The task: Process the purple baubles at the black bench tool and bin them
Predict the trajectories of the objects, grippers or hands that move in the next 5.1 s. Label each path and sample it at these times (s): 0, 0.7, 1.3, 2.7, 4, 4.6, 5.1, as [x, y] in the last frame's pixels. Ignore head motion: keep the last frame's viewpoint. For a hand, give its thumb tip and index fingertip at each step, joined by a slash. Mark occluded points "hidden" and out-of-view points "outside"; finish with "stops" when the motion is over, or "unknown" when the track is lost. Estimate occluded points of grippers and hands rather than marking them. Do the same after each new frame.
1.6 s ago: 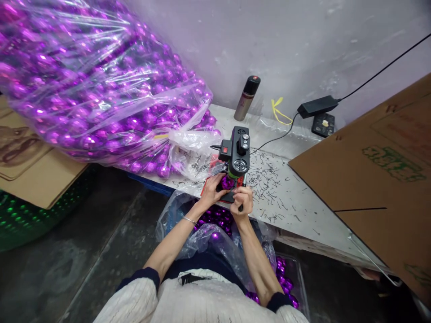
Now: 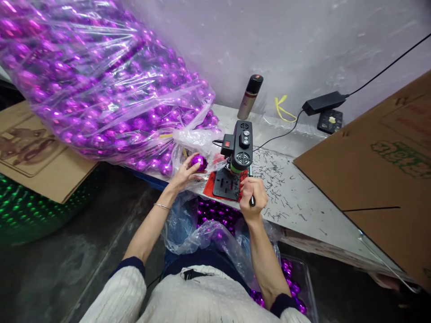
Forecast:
purple bauble: [199, 162] [224, 179] [230, 180] [230, 180] hidden hidden hidden
black drill press lever: [253, 199] [259, 195] [256, 198] [263, 192] [253, 200] stops
left hand: [201, 164]/[199, 153] [228, 186]/[222, 171] [234, 187]/[228, 170] [235, 191]/[228, 173] [197, 152]/[197, 146] [211, 173]/[209, 161] [215, 170]/[209, 161]
right hand: [247, 186]/[240, 192] [252, 179]/[244, 186] [250, 183]/[242, 189] [258, 176]/[248, 187] [249, 185]/[241, 192] stops

